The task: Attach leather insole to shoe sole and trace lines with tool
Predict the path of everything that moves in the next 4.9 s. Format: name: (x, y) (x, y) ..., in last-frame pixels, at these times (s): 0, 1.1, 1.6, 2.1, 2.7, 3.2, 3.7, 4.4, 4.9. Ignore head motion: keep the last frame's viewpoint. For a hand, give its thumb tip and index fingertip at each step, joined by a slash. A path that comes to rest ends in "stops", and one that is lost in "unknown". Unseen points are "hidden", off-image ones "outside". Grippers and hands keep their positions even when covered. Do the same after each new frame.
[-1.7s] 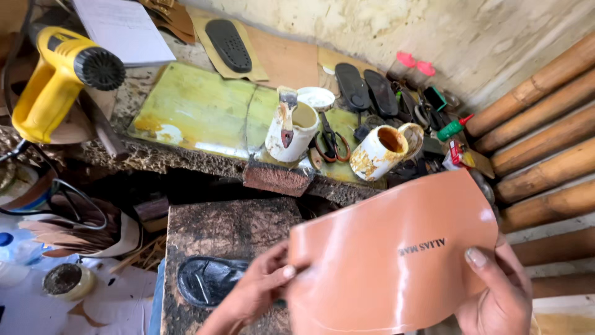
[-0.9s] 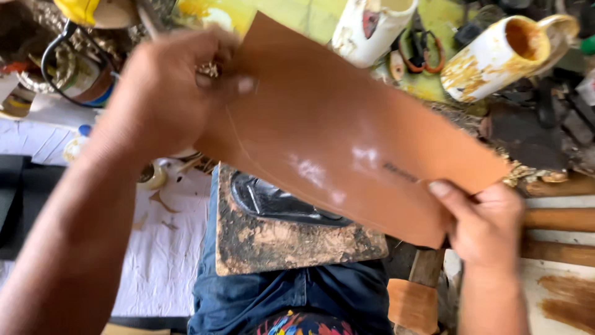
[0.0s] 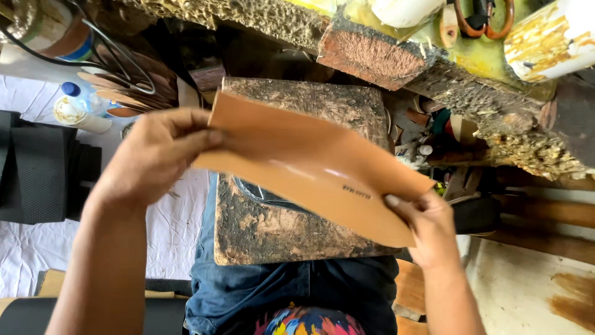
flat tan leather sheet: (311, 167) (311, 175) (309, 173) (307, 172) (307, 175) (308, 174) (311, 177) (297, 182) (294, 184)
left hand: (226, 138)/(229, 128) (228, 160)/(231, 155) (228, 160)/(232, 156) (228, 160)/(231, 156) (227, 161)/(231, 156) (230, 159)/(234, 156) (230, 161)/(234, 162) (229, 162)/(233, 164) (230, 166)/(236, 166)
right hand: (388, 201)/(393, 183) (379, 204)/(377, 188) (378, 202)/(380, 194) (378, 202)/(382, 193) (379, 202)/(382, 196) (378, 202)/(379, 189) (377, 202)/(376, 189) (354, 211)/(344, 192) (347, 211)/(330, 194)

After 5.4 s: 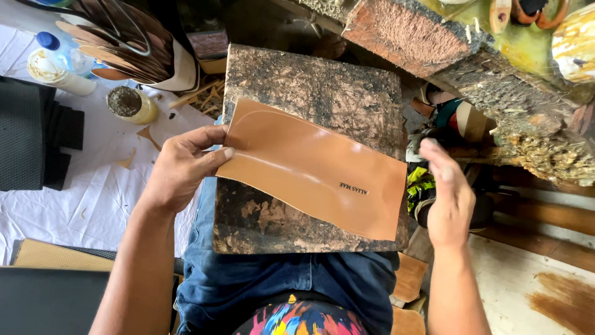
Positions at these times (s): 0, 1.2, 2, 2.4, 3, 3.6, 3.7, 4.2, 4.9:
flat tan leather sheet: (314, 170) (307, 163) (298, 159) (297, 161) (299, 160) (306, 159) (308, 158) (313, 159) (316, 162)
left hand: (232, 149)/(233, 134) (311, 69)/(306, 63) (269, 72)/(261, 89) (261, 90)/(270, 95) (257, 101)/(267, 98) (258, 131)/(268, 122) (260, 134)/(271, 127) (257, 138)/(271, 128) (260, 139)/(272, 128)
right hand: (450, 166)/(424, 148) (360, 221)/(359, 205) (310, 215)/(304, 179) (308, 218)/(303, 179) (333, 215)/(323, 175) (331, 214)/(325, 172) (319, 222)/(313, 175) (310, 216)/(309, 182) (322, 227)/(318, 186)

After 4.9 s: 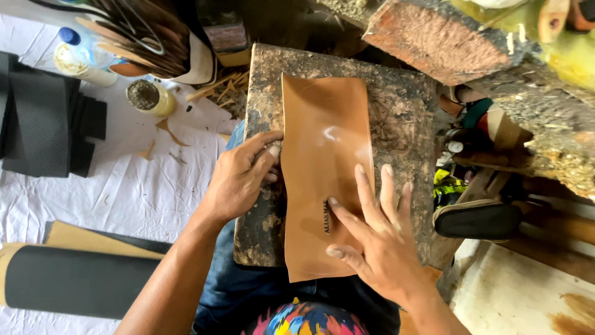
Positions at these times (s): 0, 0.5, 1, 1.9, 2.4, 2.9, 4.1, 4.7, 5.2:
flat tan leather sheet: (327, 179) (326, 178) (326, 178) (303, 172) (310, 149) (312, 141) (316, 123) (319, 119) (298, 133)
left hand: (270, 153)/(284, 139) (268, 152)/(285, 139) (265, 154)/(282, 139) (319, 251)/(267, 193) (301, 229)/(279, 184) (302, 226)/(270, 180) (312, 220)/(272, 169) (311, 218)/(274, 168) (315, 220)/(274, 175)
right hand: (330, 250)/(329, 202) (328, 255)/(330, 206) (372, 258)/(380, 201) (301, 260)/(305, 254) (295, 221)/(297, 218) (319, 187)/(323, 179) (328, 109)/(333, 110) (333, 102)/(334, 99) (313, 185)/(318, 175)

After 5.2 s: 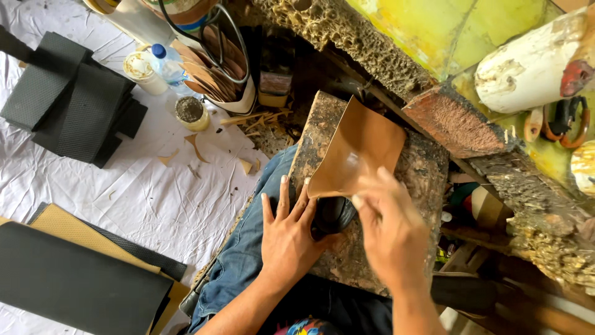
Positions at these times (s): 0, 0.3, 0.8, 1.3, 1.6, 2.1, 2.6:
flat tan leather sheet: (357, 156) (355, 169) (354, 169) (359, 168) (359, 168) (358, 168) (357, 172)
left hand: (340, 237)/(317, 190) (320, 226)/(322, 193) (320, 226)/(321, 191) (317, 226)/(315, 188) (338, 235)/(311, 192) (329, 231)/(313, 187) (321, 228)/(317, 187)
right hand: (360, 198)/(364, 191) (334, 238)/(337, 230) (336, 233)/(339, 228) (334, 234)/(335, 228) (344, 235)/(350, 233) (334, 237)/(336, 234) (328, 238)/(330, 236)

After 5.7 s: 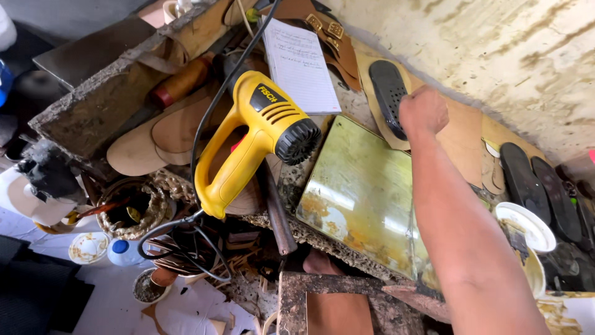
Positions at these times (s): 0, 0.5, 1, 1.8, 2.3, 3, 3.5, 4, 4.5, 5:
black sole covered with molded tan leather: (390, 98) (387, 88) (424, 84) outside outside outside outside outside stops
right hand: (409, 101)/(409, 101) (376, 124)/(394, 130) (457, 66)/(459, 71) outside outside outside outside outside outside outside

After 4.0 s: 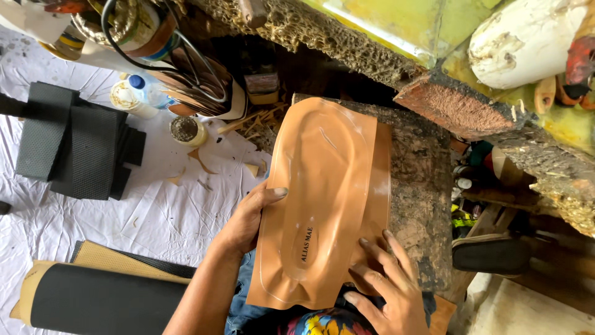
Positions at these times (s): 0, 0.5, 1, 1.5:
left hand: (282, 193)/(299, 183) (278, 194)/(297, 179) (277, 197)/(292, 177) (282, 199)/(294, 171)
right hand: (350, 287)/(348, 267) (377, 272)/(376, 251) (317, 280)/(320, 232) (366, 241)/(358, 208)

